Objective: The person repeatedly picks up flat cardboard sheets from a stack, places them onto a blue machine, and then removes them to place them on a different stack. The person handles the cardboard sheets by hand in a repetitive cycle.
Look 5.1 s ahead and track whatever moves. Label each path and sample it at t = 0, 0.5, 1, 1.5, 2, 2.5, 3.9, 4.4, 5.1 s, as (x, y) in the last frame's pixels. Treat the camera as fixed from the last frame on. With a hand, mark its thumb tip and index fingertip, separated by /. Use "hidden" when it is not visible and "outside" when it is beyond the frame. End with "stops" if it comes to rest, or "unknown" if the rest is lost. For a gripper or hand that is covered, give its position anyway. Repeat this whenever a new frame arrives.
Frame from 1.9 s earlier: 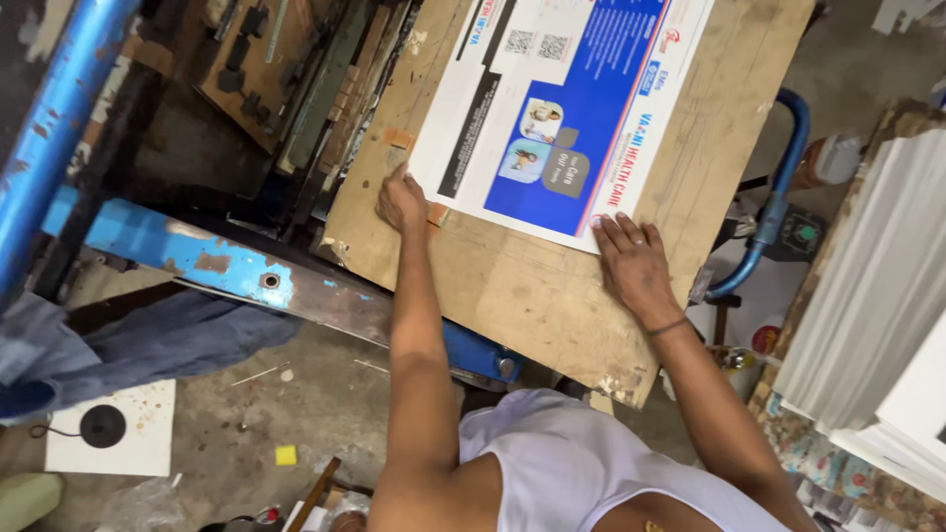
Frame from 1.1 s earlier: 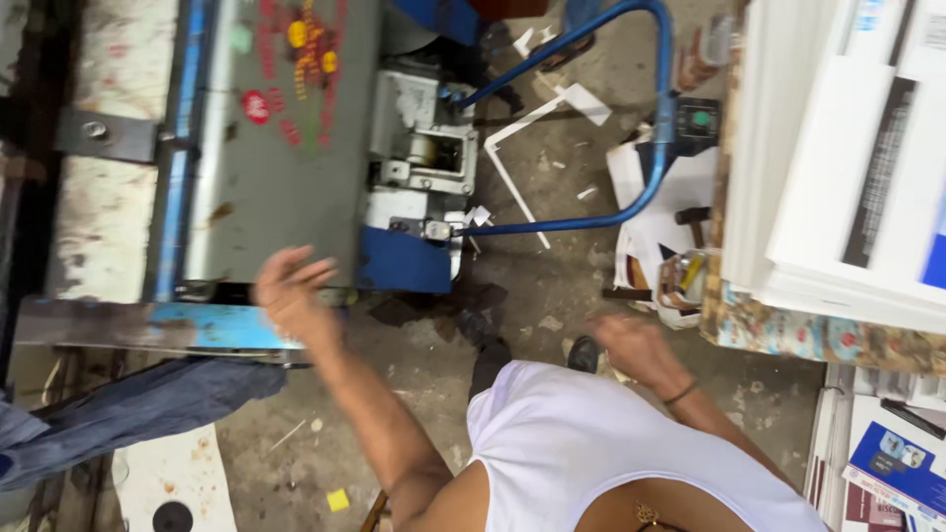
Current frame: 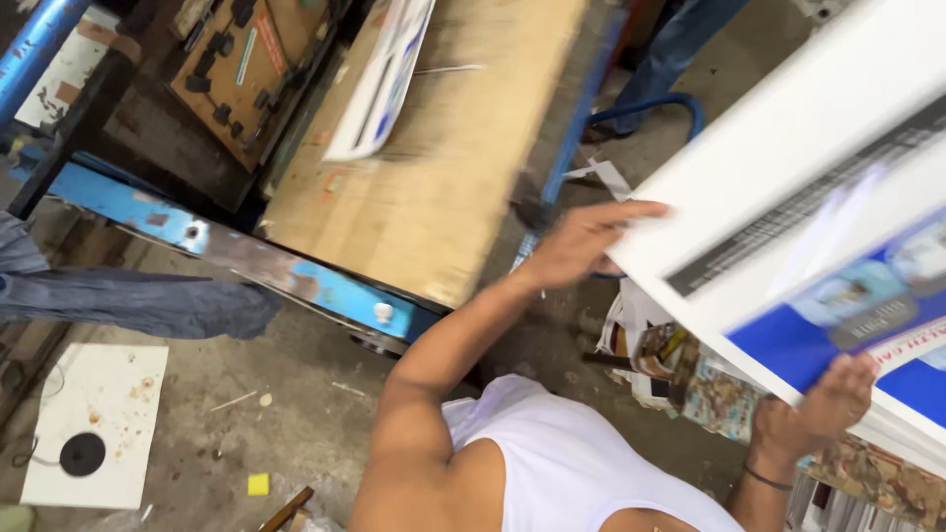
printed cardboard sheet: (828, 222) (510, 59) (370, 21) (370, 21) (370, 21) (370, 21) hidden hidden hidden
printed cardboard sheet: (916, 392) (916, 392) (916, 392) (932, 279) (944, 238) (816, 205) hidden hidden hidden
printed cardboard sheet: hidden hidden hidden hidden hidden (917, 366) outside outside (691, 96)
left hand: (619, 237)/(658, 211) (381, 131)/(384, 124) (215, 90)/(230, 90) (567, 241)/(577, 225) (765, 289)/(759, 243) (650, 203)/(657, 160) (795, 290)/(788, 259) (812, 305)/(782, 245) (515, 153)/(521, 129)
right hand: (783, 373)/(843, 356) (543, 183)/(535, 150) (642, 269)/(644, 258) (818, 370)/(811, 370) (766, 339)/(809, 304) (805, 353)/(839, 335) outside (940, 383)/outside (714, 255)/(713, 233)

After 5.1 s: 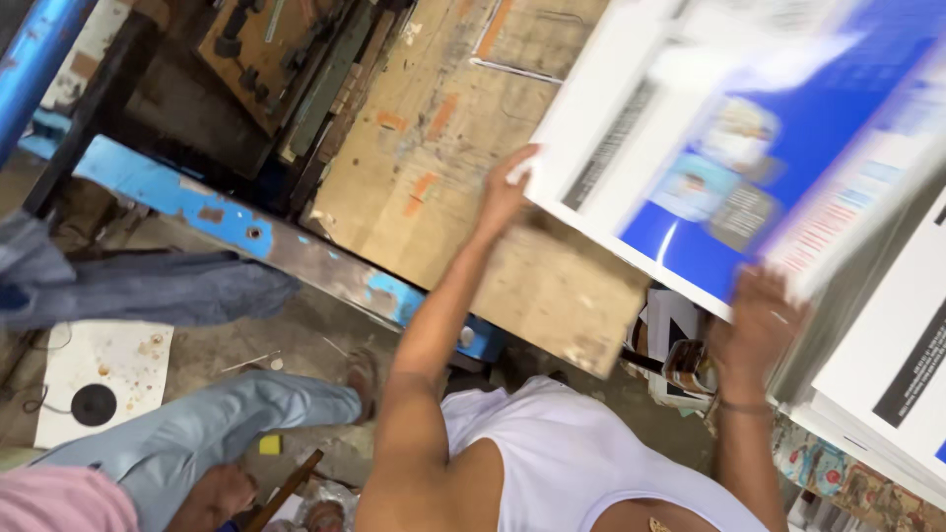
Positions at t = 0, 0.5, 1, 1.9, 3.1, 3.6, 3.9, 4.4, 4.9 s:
printed cardboard sheet: (739, 133) (511, 61) hidden hidden hidden hidden hidden hidden hidden
printed cardboard sheet: (902, 362) (902, 362) (902, 362) outside (452, 58) hidden hidden hidden hidden
printed cardboard sheet: hidden hidden hidden (870, 381) (870, 381) (870, 381) (935, 383) outside (702, 120)
left hand: (528, 171)/(536, 146) (367, 136)/(364, 130) (254, 227)/(248, 212) outside (324, 127)/(316, 123) (409, 236)/(420, 216) (799, 344)/(812, 307) outside (515, 166)/(519, 145)
right hand: (741, 300)/(742, 277) (641, 247)/(644, 231) (620, 381)/(615, 369) (902, 449)/outside (631, 267)/(632, 263) (635, 371)/(620, 353) unknown

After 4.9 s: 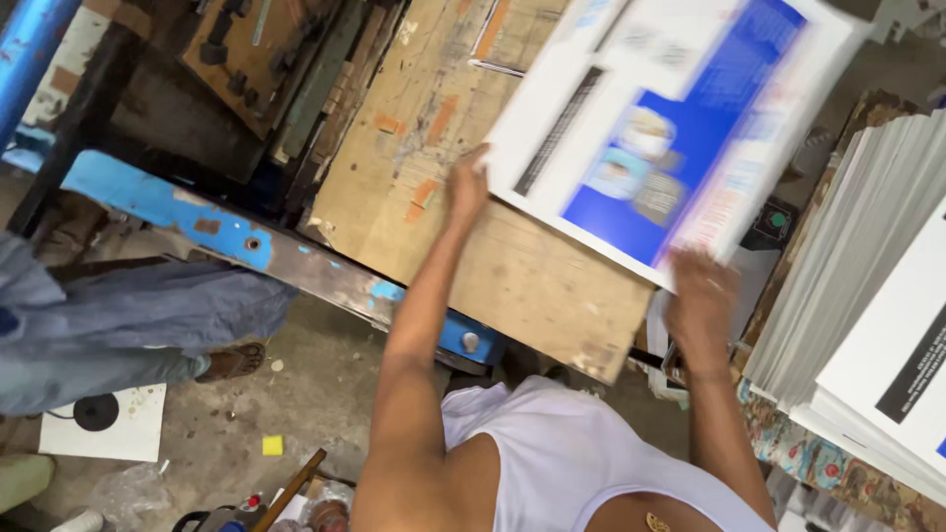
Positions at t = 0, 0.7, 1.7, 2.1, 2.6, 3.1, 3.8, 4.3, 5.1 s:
printed cardboard sheet: (673, 118) (413, 75) (413, 75) (413, 75) hidden hidden hidden hidden hidden
printed cardboard sheet: (902, 347) (902, 347) outside outside (590, 101) (424, 72) hidden hidden hidden
printed cardboard sheet: hidden hidden hidden (923, 398) (923, 398) (923, 398) outside outside (598, 105)
left hand: (485, 168)/(488, 147) (258, 157)/(261, 149) (906, 369)/(908, 312) (854, 370)/(905, 345) (437, 164)/(437, 150) (293, 155)/(292, 146) (790, 361)/(807, 322) outside (441, 158)/(440, 145)

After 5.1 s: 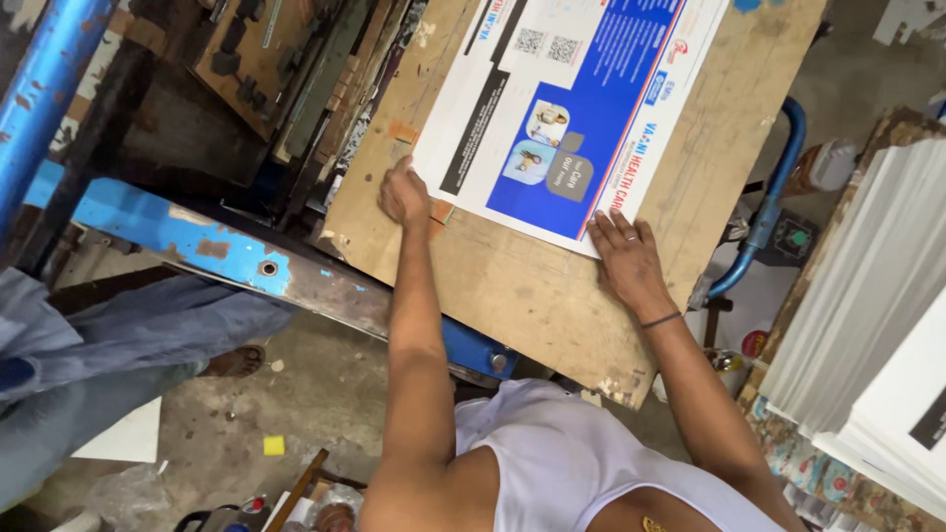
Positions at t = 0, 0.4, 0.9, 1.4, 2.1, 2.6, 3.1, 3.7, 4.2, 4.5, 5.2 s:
printed cardboard sheet: (569, 111) (444, 75) (444, 75) (444, 75) (444, 75) hidden hidden hidden hidden hidden hidden
printed cardboard sheet: (909, 392) (909, 392) (909, 392) outside (846, 215) (570, 109) hidden hidden hidden (554, 57) hidden
printed cardboard sheet: hidden hidden hidden hidden outside outside outside outside outside (863, 223) (505, 93)
left hand: (411, 168)/(409, 155) (302, 169)/(302, 159) (499, 285)/(508, 266) (899, 386)/(887, 328) (601, 229)/(614, 203) (409, 171)/(407, 167) (274, 273)/(265, 258) (844, 370)/(836, 316) outside (604, 239)/(616, 216) (370, 159)/(359, 151)
right hand: (605, 255)/(594, 221) (686, 321)/(686, 315) (758, 446)/(749, 430) (899, 457)/outside (809, 364)/(822, 331) (670, 286)/(674, 259) (684, 419)/(678, 403) outside outside (812, 374)/(837, 344) (701, 295)/(708, 274)

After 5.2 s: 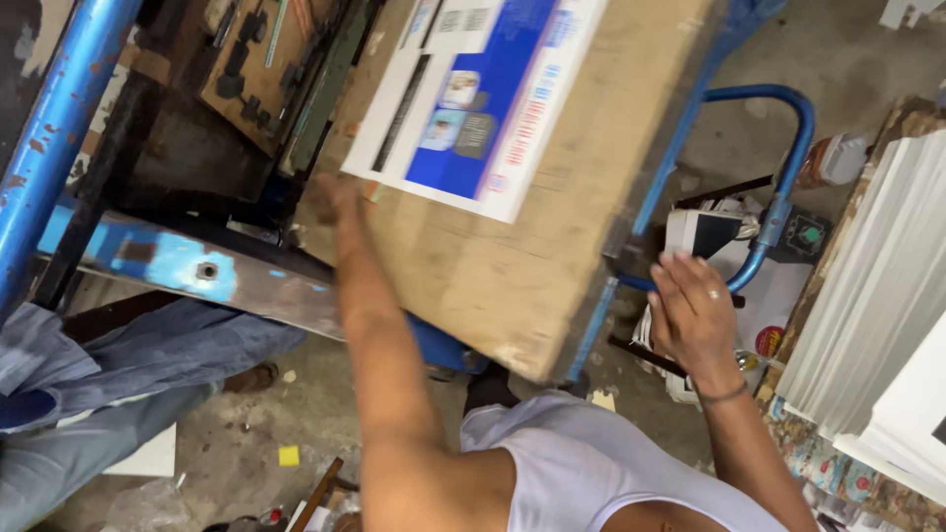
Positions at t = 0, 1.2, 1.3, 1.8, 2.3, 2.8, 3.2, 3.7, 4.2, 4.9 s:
printed cardboard sheet: (916, 392) outside outside (854, 248) (533, 108) hidden hidden hidden (589, 114) hidden
printed cardboard sheet: hidden hidden hidden outside outside outside outside outside (910, 253) (497, 97)
left hand: (342, 168)/(331, 161) (919, 388)/(934, 333) outside (587, 241)/(602, 216) (383, 168)/(383, 160) (229, 302)/(207, 281) (630, 307)/(638, 285) outside (653, 267)/(671, 238) (372, 167)/(359, 165)
right hand: (655, 294)/(658, 272) (876, 446)/(939, 426) (901, 455)/outside (796, 374)/(831, 348) (605, 271)/(606, 240) (660, 395)/(660, 384) (932, 442)/outside (909, 455)/outside (852, 400)/(900, 376) (689, 298)/(692, 280)

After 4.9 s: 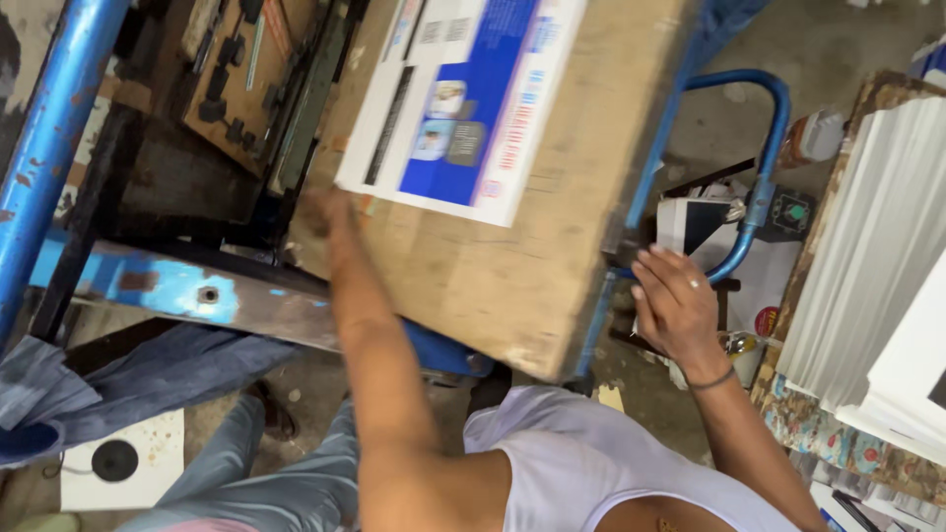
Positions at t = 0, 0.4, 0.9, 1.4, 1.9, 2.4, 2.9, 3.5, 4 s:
printed cardboard sheet: (913, 369) (913, 369) outside outside (711, 150) (474, 132) stops
left hand: (332, 181)/(320, 181) (249, 319)/(234, 305) (808, 341)/(805, 293) outside (507, 201)/(513, 180) (348, 180)/(344, 171) (287, 302)/(276, 279) (857, 322)/(839, 271) (882, 343)/(934, 294)
right hand: (637, 286)/(637, 268) (651, 405)/(645, 392) outside outside (721, 305)/(710, 261) (623, 265)/(619, 239) (667, 405)/(656, 388) (927, 403)/outside outside

